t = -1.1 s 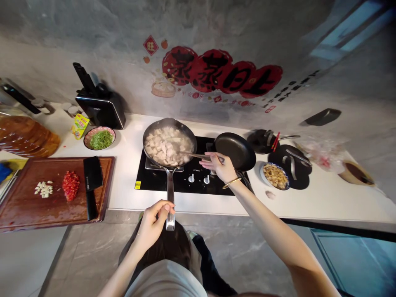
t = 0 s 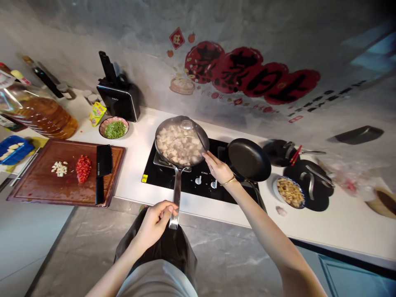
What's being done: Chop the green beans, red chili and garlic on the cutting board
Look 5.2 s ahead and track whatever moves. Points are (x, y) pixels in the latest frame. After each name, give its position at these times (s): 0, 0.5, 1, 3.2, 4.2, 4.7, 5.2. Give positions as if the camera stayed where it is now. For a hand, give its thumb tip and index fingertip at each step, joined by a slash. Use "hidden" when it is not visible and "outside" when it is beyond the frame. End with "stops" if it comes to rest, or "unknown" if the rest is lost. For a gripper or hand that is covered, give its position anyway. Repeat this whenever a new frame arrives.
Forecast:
metal ladle: (199, 138) (197, 144) (196, 151) hidden (187, 147) (190, 152) (193, 158)
left hand: (172, 206)/(177, 209) (170, 205)/(175, 208) (170, 206)/(174, 208) outside (100, 186)/(105, 182) (90, 186)/(96, 184) (85, 193)/(92, 189)
right hand: (207, 162)/(201, 154) (203, 151)/(201, 144) (212, 162)/(207, 155) unknown

